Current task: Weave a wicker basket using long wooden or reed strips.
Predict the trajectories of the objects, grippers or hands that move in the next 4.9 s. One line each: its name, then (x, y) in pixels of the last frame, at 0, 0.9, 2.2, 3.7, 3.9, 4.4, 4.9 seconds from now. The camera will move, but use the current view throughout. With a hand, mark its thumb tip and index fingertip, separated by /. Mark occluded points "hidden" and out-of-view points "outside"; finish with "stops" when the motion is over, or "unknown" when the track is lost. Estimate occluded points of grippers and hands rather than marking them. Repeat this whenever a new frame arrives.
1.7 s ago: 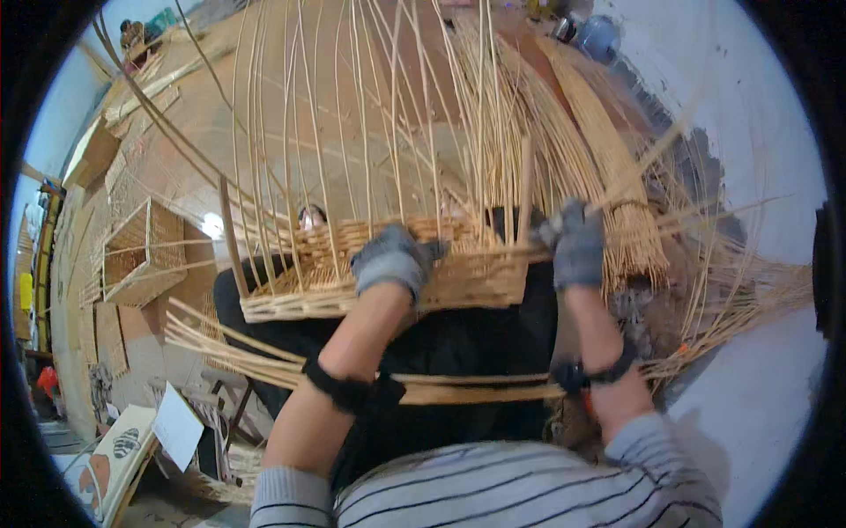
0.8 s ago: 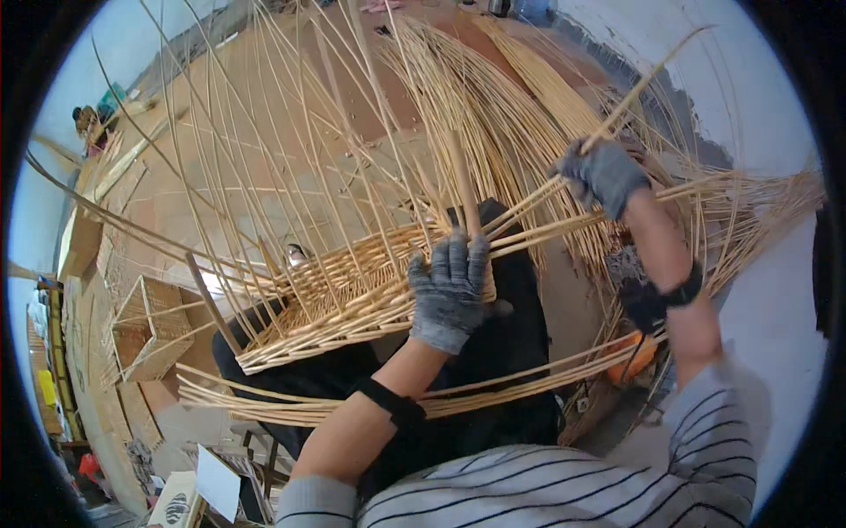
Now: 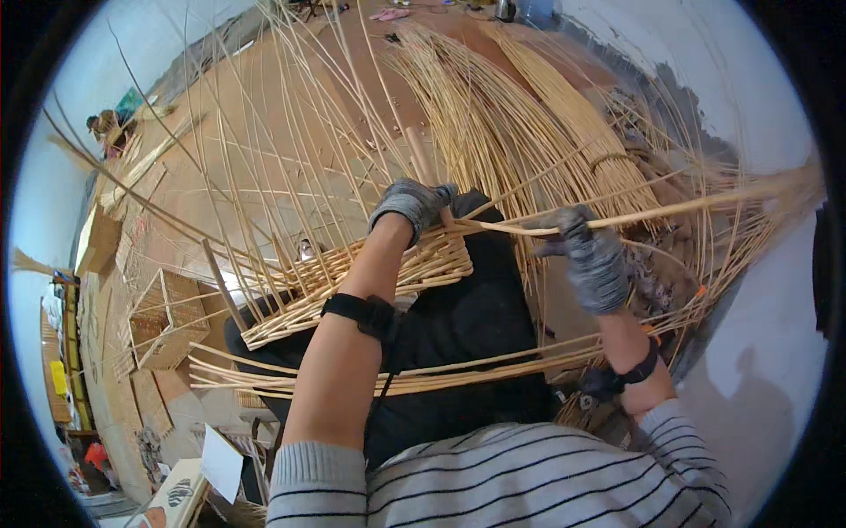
unfinished wicker basket with upright stakes: (354, 277) (361, 283) (397, 263) (334, 286) (334, 286) (334, 286) (320, 293)
long reed strip: (608, 222) (598, 228) (503, 101) hidden hidden hidden hidden
long reed strip: hidden hidden hidden (308, 326) (362, 272) (443, 279) (446, 272)
left hand: (447, 193)/(430, 213) (587, 230)/(576, 222) (500, 106)/(510, 107) (203, 376)/(215, 365) (298, 343)/(296, 317) (276, 312)/(272, 287) (260, 296)/(258, 288)
right hand: (569, 228)/(550, 236) (442, 191)/(454, 212) (452, 224)/(466, 218) (418, 297)/(418, 268) (287, 308)/(297, 280) (391, 264)/(406, 272) (436, 231)/(439, 245)

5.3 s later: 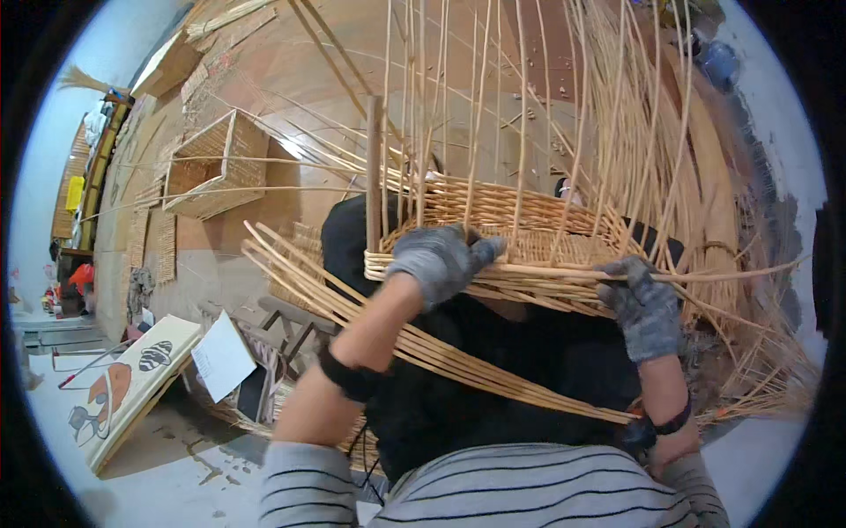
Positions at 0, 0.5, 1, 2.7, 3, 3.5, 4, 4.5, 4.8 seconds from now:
unfinished wicker basket with upright stakes: (502, 248) (512, 250) (511, 241) (524, 253) (527, 243) (522, 251) stops
long reed strip: (595, 275) (537, 170) (523, 124) (658, 281) (686, 277) (686, 277) (714, 268) (586, 134) (662, 218)
left hand: (490, 256)/(470, 247) (504, 256)/(479, 264) (498, 231)/(469, 247) (450, 285)/(462, 237) (475, 199)/(455, 180) (501, 206)/(489, 181) (557, 263)/(536, 256) (552, 228)/(523, 240) (560, 236)/(526, 236)
right hand: (632, 262)/(621, 264) (538, 18)/(528, 27) (535, 27)/(502, 39) (508, 292)/(528, 246) (552, 198)/(562, 181) (564, 183)/(562, 168) (684, 259)/(687, 264) (595, 43)/(594, 31) (714, 167)/(709, 172)

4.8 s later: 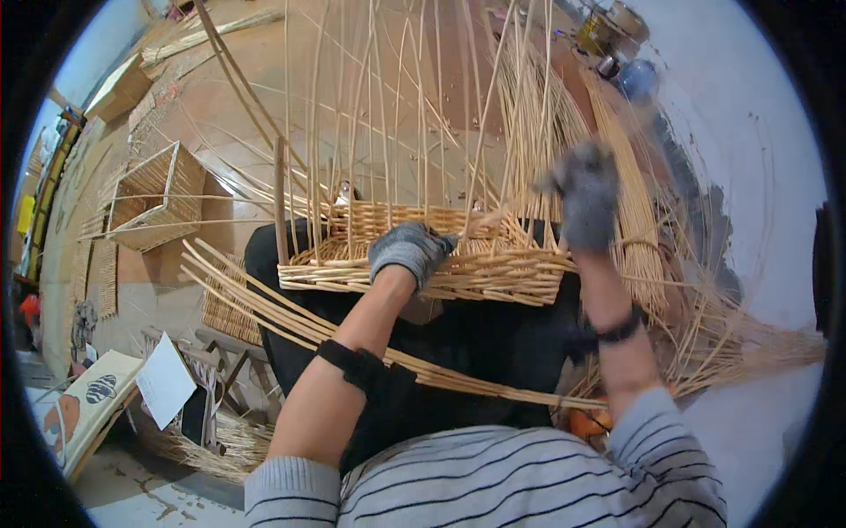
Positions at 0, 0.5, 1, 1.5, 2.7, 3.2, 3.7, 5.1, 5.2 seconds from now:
unfinished wicker basket with upright stakes: (420, 253) (423, 259) (432, 257) (429, 255) (437, 261) (433, 264) (446, 257) (426, 252) (426, 252)
long reed strip: (529, 198) (527, 224) (614, 227) (594, 235) (595, 264) (610, 232) (596, 280) hidden hidden
left hand: (453, 238)/(426, 245) (456, 232)/(415, 239) (494, 220)/(452, 214) (508, 260)/(486, 258) (520, 255)/(484, 251) (520, 246)/(491, 198) (347, 206)/(333, 192) (241, 299)/(213, 272) (254, 306)/(245, 273)
right hand: (581, 150)/(576, 156) (527, 171)/(520, 154) (587, 219)/(569, 234) (642, 193)/(639, 210) (638, 243)/(632, 252) (635, 191)/(628, 196) (595, 283)/(602, 275) (463, 342)/(467, 340) (502, 336)/(497, 326)

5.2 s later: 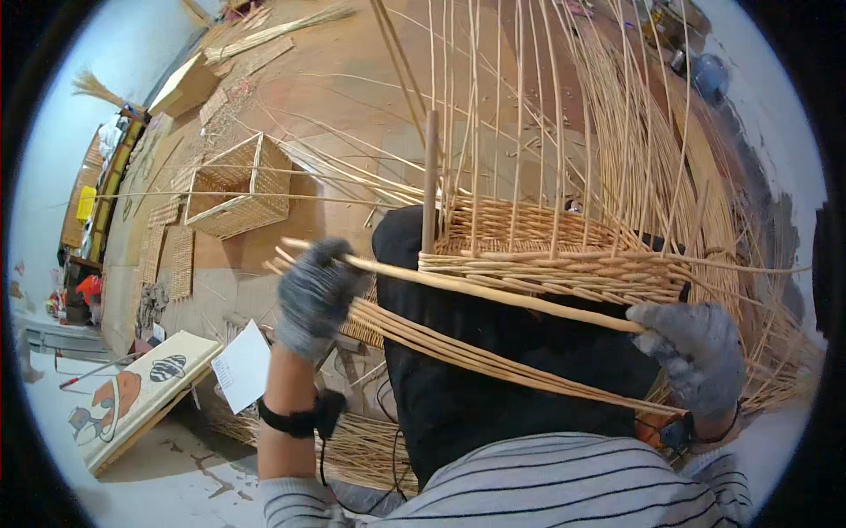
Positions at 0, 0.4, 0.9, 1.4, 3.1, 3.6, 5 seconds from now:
unfinished wicker basket with upright stakes: (549, 251) (549, 251) (549, 251) (525, 244) (543, 251) (536, 249) (531, 253)
long reed strip: (529, 304) (507, 95) (614, 249) (558, 232) (493, 135) (591, 236) (645, 242)
left hand: (377, 297)/(366, 263) (349, 262)/(353, 255) (435, 152)/(431, 147) (395, 153)/(404, 162) (473, 238)/(461, 256) (491, 246)/(462, 260) (528, 234)/(515, 215)
right hand: (635, 336)/(629, 327) (614, 90)/(605, 54) (682, 147)/(663, 194) (621, 194)/(586, 256) (483, 63)/(480, 41) (635, 220)/(633, 230) (691, 207)/(679, 218)

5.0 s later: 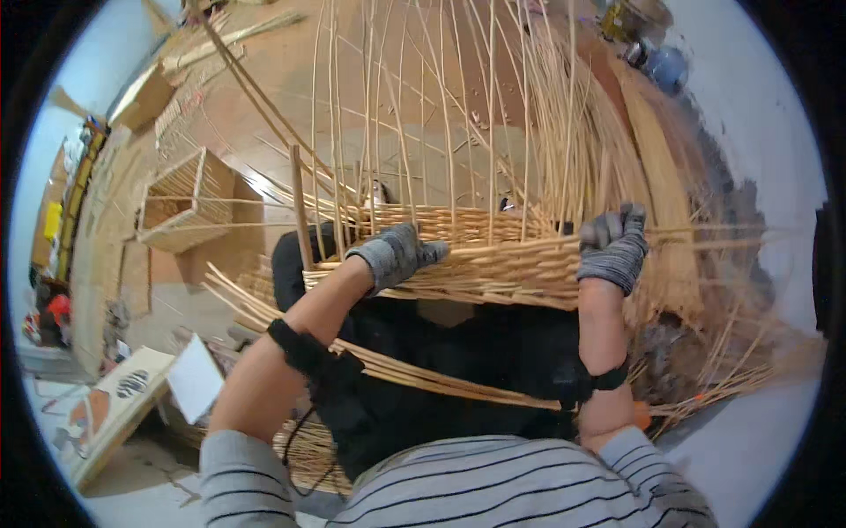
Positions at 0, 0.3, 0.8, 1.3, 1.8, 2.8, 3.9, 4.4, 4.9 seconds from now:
long reed strip: (562, 242) (526, 195) (505, 210) (467, 168) (595, 196) (602, 234) (540, 148) (597, 220) (646, 244)
left hand: (434, 240)/(423, 221) (453, 264)/(438, 263) (459, 253)/(442, 251) (451, 232)/(428, 242) (440, 252)/(422, 246) (446, 231)/(442, 224) (497, 233)/(473, 235) (518, 225)/(473, 234) (560, 226)/(532, 215)
right hand: (618, 200)/(602, 213) (551, 97)/(549, 100) (498, 130)/(483, 134) (428, 113)/(449, 107) (578, 191)/(547, 193) (581, 217)/(558, 240) (556, 78)/(557, 75) (615, 162)/(608, 175) (643, 228)/(632, 228)

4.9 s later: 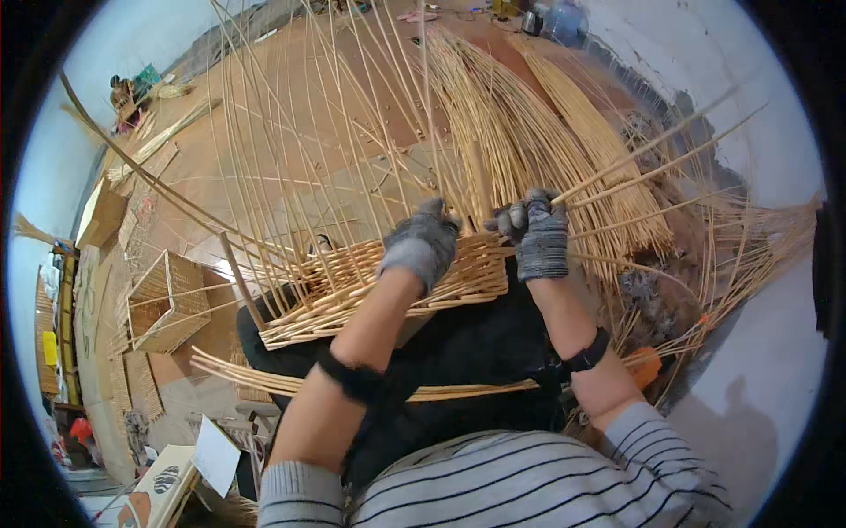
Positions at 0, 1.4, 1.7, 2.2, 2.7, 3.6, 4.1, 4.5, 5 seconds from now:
unfinished wicker basket with upright stakes: (383, 288) (371, 257) (393, 203) (352, 202) (376, 290) (383, 284) (375, 283) (389, 283) (388, 277)
left hand: (457, 220)/(435, 220) (243, 270)/(250, 277) (240, 222)/(244, 238) (190, 316)/(200, 308) (246, 312)/(265, 320) (276, 301)/(285, 297) (295, 282)/(304, 281) (305, 261)/(314, 263) (306, 256)/(309, 258)
right hand: (545, 187)/(533, 192) (485, 160)/(516, 161) (510, 107)/(546, 124) (454, 39)/(516, 51) (502, 203)/(523, 210) (338, 345)/(334, 327) (351, 330)/(334, 295) (357, 318)/(342, 281) (364, 307)/(347, 277)

